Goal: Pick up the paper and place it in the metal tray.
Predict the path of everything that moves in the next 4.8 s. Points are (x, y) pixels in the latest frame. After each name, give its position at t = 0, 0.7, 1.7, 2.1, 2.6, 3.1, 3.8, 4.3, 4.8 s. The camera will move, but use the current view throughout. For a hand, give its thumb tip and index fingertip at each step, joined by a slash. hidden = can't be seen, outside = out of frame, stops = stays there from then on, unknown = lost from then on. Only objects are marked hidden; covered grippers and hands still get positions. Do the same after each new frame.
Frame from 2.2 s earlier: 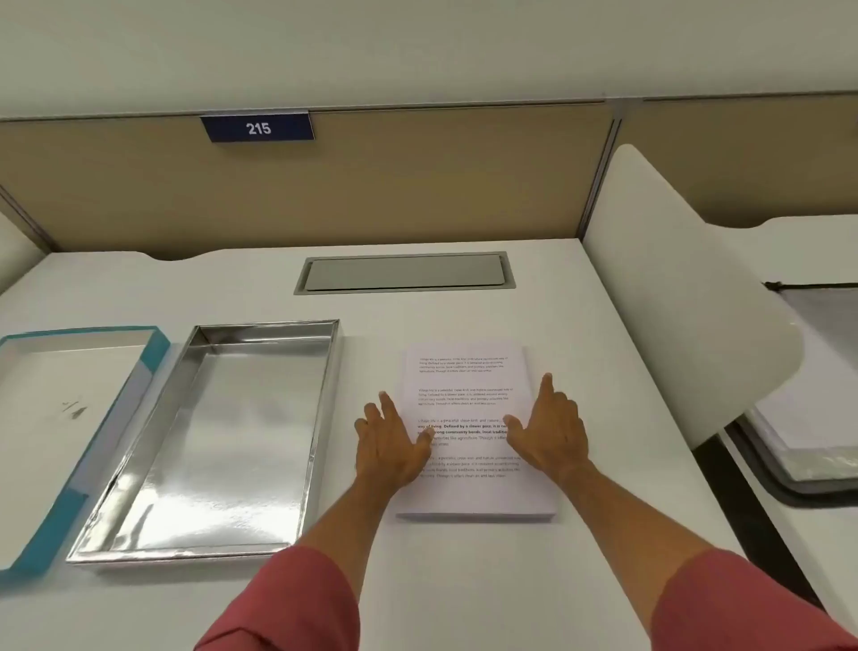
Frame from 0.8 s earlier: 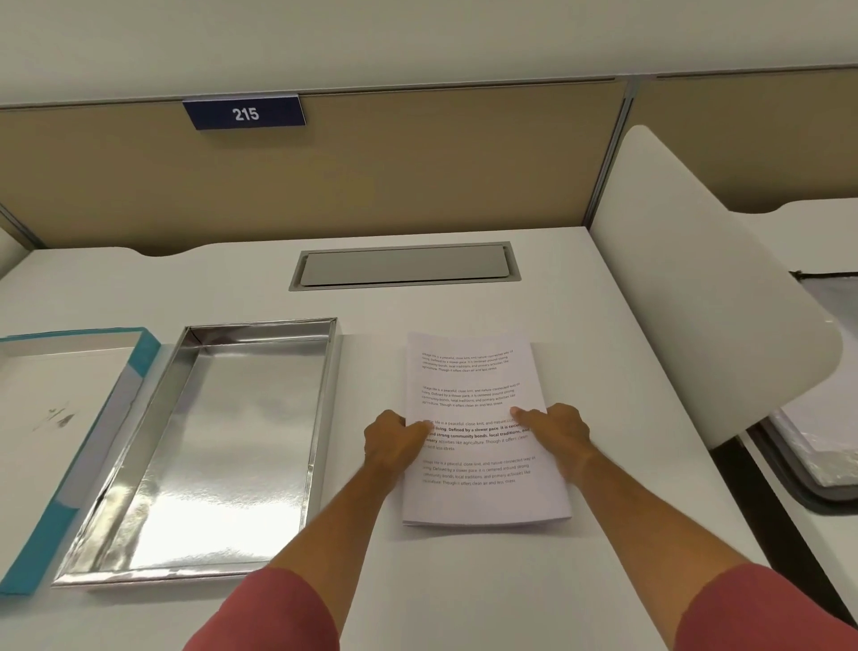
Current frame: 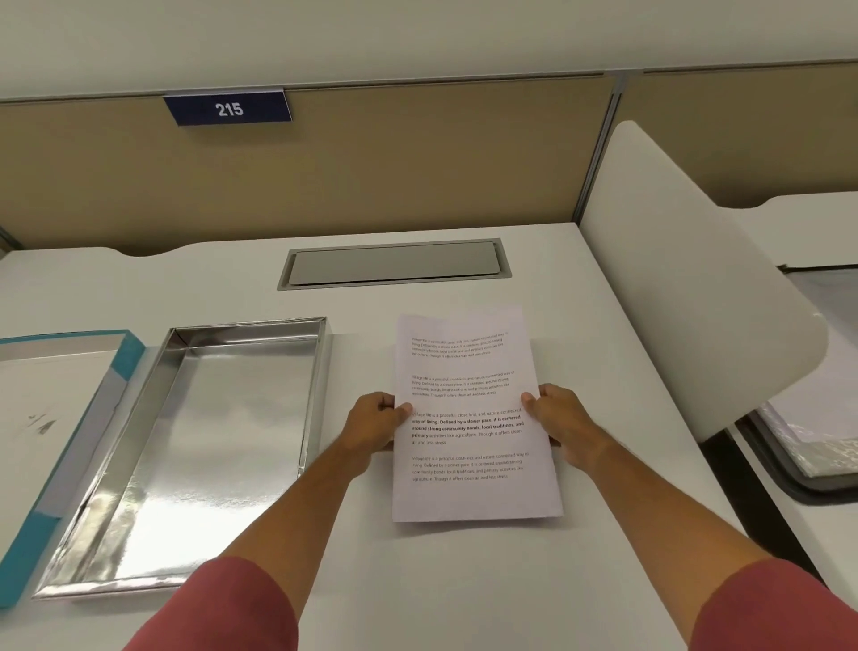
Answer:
stack of printed white paper: (471, 408) (469, 360) (467, 358) (463, 364) (393, 354) (270, 365) (211, 427) (223, 439) (231, 443)
left hand: (409, 405)/(405, 410) (395, 368)/(386, 352) (389, 364)/(382, 357) (380, 360)/(375, 354) (294, 351)/(289, 345) (160, 359)/(161, 359) (130, 411)/(118, 414) (159, 420)/(143, 427) (162, 426)/(154, 419)
right hand: (525, 396)/(520, 402) (532, 364)/(532, 349) (539, 370)/(540, 354) (537, 362)/(535, 349) (472, 328)/(467, 322) (328, 341)/(338, 338) (261, 405)/(268, 411) (268, 414)/(265, 421) (282, 420)/(278, 416)

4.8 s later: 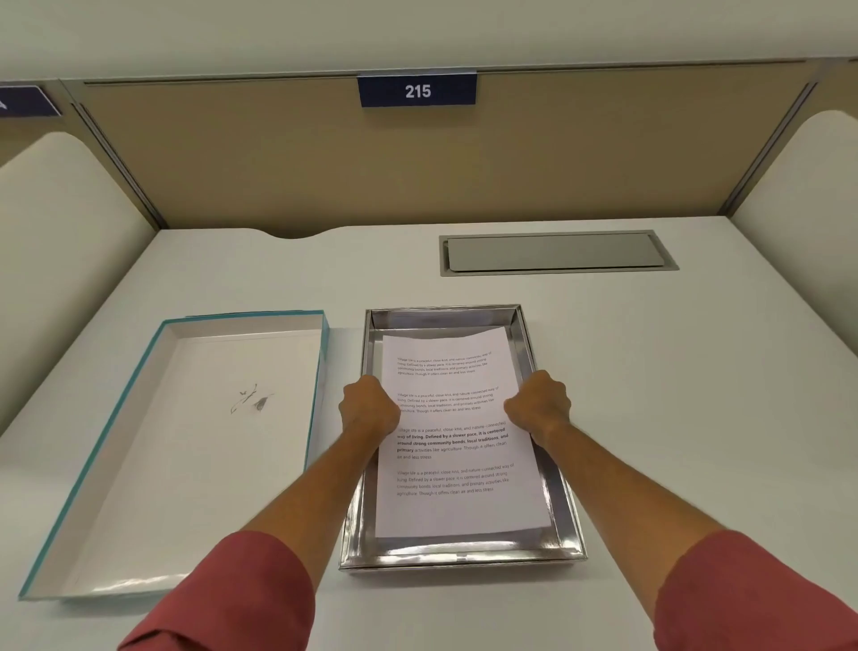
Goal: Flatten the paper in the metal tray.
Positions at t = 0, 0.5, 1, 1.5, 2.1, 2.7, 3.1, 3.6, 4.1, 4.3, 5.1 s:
left hand: (393, 405)/(382, 399) (394, 406)/(384, 400) (390, 410)/(382, 406) (442, 528)/(401, 423) (426, 541)/(400, 434) (441, 501)/(397, 425) (435, 417)/(397, 399) (426, 397)/(388, 353) (421, 369)/(403, 333) (421, 370)/(402, 334) (387, 351)/(384, 369)
right hand: (514, 404)/(521, 400) (515, 405)/(521, 398) (509, 414)/(515, 404) (487, 532)/(503, 422) (498, 536)/(498, 428) (486, 503)/(508, 415) (472, 426)/(498, 397) (474, 387)/(497, 347) (468, 353)/(481, 325) (469, 353)/(482, 321) (468, 376)/(497, 356)

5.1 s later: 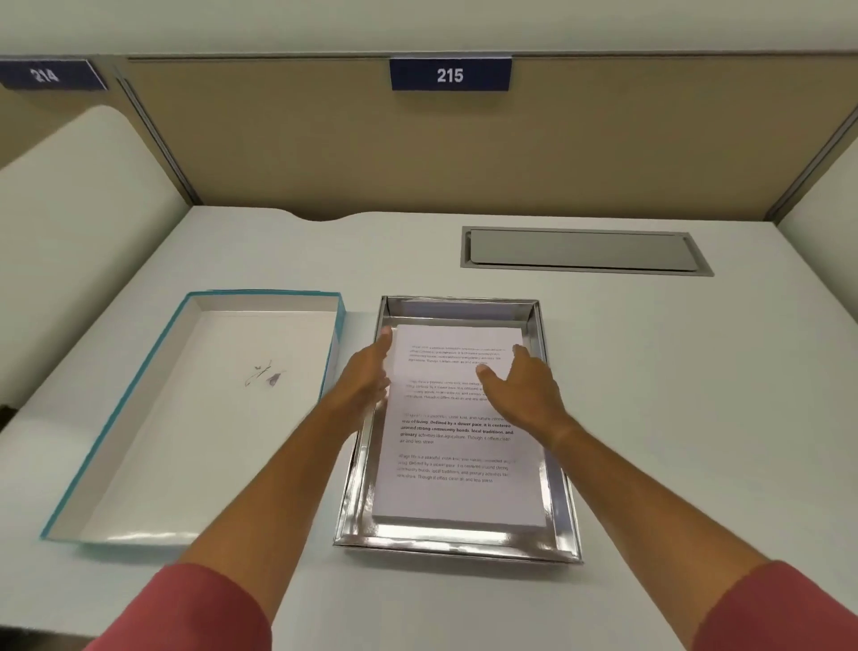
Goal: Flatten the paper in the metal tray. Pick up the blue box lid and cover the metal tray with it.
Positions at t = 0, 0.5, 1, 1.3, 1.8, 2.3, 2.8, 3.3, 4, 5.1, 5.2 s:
blue and white box lid: (224, 401) (224, 401) (224, 401) (219, 406) (201, 356) (246, 270) (295, 291) (388, 321) (469, 382) (462, 398) (462, 397)
left hand: (396, 336)/(393, 354) (367, 424)/(322, 370) (321, 416)/(307, 397) (313, 404)/(309, 413) (163, 309)/(166, 308) (7, 253)/(38, 251) (131, 297)/(136, 279) (271, 311)/(267, 322) (367, 373)/(354, 375) (368, 384)/(354, 386) (368, 383)/(352, 384)
right hand: (477, 368)/(509, 351) (391, 425)/(426, 358) (349, 427)/(389, 365) (341, 422)/(382, 364) (293, 382)/(327, 336) (323, 335)/(316, 344) (394, 325)/(389, 327) (493, 330)/(488, 334) (574, 380)/(579, 383) (553, 393)/(565, 395) (554, 394)/(564, 394)

